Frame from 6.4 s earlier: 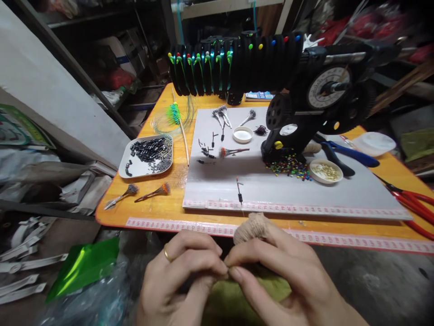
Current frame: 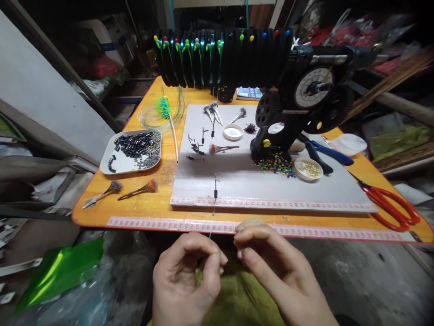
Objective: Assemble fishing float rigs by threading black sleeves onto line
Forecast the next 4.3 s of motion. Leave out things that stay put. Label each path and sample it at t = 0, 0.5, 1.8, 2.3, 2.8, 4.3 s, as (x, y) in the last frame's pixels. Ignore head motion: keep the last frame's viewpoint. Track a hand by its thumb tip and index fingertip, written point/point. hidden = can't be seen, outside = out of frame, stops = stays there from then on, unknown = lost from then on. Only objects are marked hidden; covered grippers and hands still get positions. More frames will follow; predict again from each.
fishing line rig with black sleeve: (216, 193) (226, 200) (228, 213) (220, 213) (227, 210) (253, 209)
left hand: (220, 249)/(221, 260) (233, 270)/(232, 284) (232, 247)/(211, 255) (226, 250)/(232, 239) (237, 242)/(235, 224) (247, 234)/(261, 212)
right hand: (242, 249)/(236, 243) (246, 288)/(229, 283) (242, 258)/(240, 269) (242, 248)/(238, 257) (248, 242)/(237, 245) (284, 245)/(296, 249)

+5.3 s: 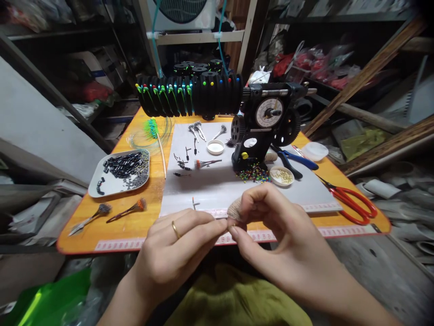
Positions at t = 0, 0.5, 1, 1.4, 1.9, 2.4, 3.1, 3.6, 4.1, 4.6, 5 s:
fishing line rig with black sleeve: (197, 213) (183, 216) (185, 215) (192, 213) (191, 211) (197, 209) (193, 208) (186, 209) (194, 220) stops
left hand: (214, 230)/(230, 228) (199, 234)/(209, 241) (199, 230)/(209, 236) (210, 224)/(217, 234) (209, 219)/(217, 227) (212, 222)/(221, 228) (207, 216)/(213, 220) (204, 223)/(213, 222) (201, 224)/(205, 229) (206, 223)/(204, 227) (209, 228)/(209, 234)
right hand: (234, 230)/(241, 219) (234, 238)/(218, 235) (238, 235)/(233, 244) (227, 238)/(223, 241) (227, 233)/(215, 232) (232, 236)/(227, 239) (215, 216)/(212, 219) (217, 219)/(217, 230) (212, 227)/(205, 225) (216, 228)/(206, 221) (223, 229)/(222, 234)

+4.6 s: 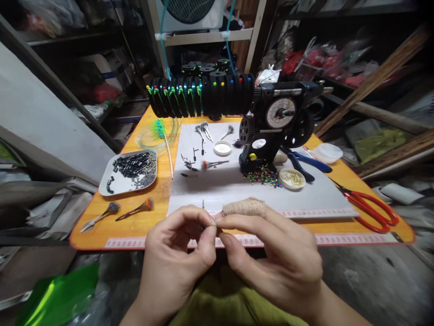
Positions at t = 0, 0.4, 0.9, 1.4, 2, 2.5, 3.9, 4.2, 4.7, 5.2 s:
fishing line rig with black sleeve: (204, 221) (205, 222) (204, 219) (205, 217) (215, 218) (223, 219) (225, 211) (229, 212) (229, 211) (233, 202)
left hand: (215, 225)/(213, 230) (218, 230)/(218, 237) (218, 238)/(228, 236) (217, 231)/(222, 237) (220, 237)/(220, 242) (231, 236)/(221, 246) (227, 228)/(243, 217) (233, 236)/(256, 221) (238, 234)/(252, 232) (222, 231)/(242, 218)
right hand: (225, 232)/(216, 224) (232, 232)/(232, 238) (233, 234)/(233, 239) (230, 233)/(228, 238) (226, 242)/(232, 245) (245, 240)/(232, 238) (247, 231)/(248, 234) (248, 235)/(249, 236) (247, 230)/(247, 234) (251, 228)/(252, 228)

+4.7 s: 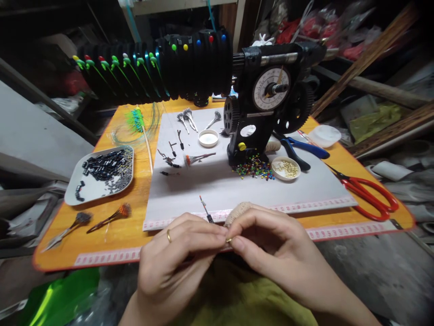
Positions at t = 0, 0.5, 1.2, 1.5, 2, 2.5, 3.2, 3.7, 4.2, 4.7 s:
fishing line rig with black sleeve: (210, 218) (216, 205) (217, 197) (214, 199) (216, 196) (225, 198) (227, 200) (227, 199) (223, 195) (230, 231)
left hand: (220, 245)/(234, 246) (204, 239)/(226, 225) (208, 214)/(213, 219) (205, 213)/(210, 220) (201, 212)/(208, 219) (201, 213)/(207, 219) (199, 212)/(205, 220) (199, 212)/(206, 220) (198, 216)/(208, 224) (222, 259)/(237, 248)
right hand: (231, 239)/(230, 247) (238, 233)/(238, 236) (238, 213)/(234, 218) (236, 214)/(232, 216) (238, 213)/(232, 216) (247, 213)/(242, 216) (247, 215)/(243, 215) (246, 217)/(242, 216) (249, 215)/(243, 215) (258, 271)/(254, 272)

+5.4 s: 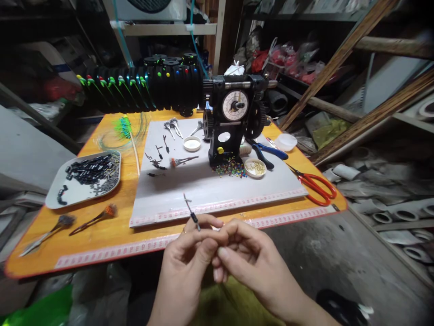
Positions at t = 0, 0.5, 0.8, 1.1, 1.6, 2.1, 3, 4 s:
fishing line rig with black sleeve: (194, 217) (198, 219) (195, 216) (193, 218) (187, 224) (188, 223) (177, 231) (150, 151)
red-handled scissors: (313, 185) (313, 185) (317, 185) (317, 202) (251, 297) (248, 296) (317, 183) (317, 183)
left hand: (217, 234)/(224, 236) (220, 220)/(222, 229) (216, 226)/(220, 228) (212, 227)/(220, 227) (203, 232)/(215, 237) (204, 231)/(216, 239) (184, 259)/(199, 286) (150, 119)/(152, 121)
right hand: (213, 250)/(215, 251) (241, 268)/(229, 280) (321, 187)/(313, 181) (309, 210)/(312, 182) (241, 304)/(216, 296) (233, 297)/(218, 299) (178, 212)/(164, 206) (188, 187)/(182, 183)

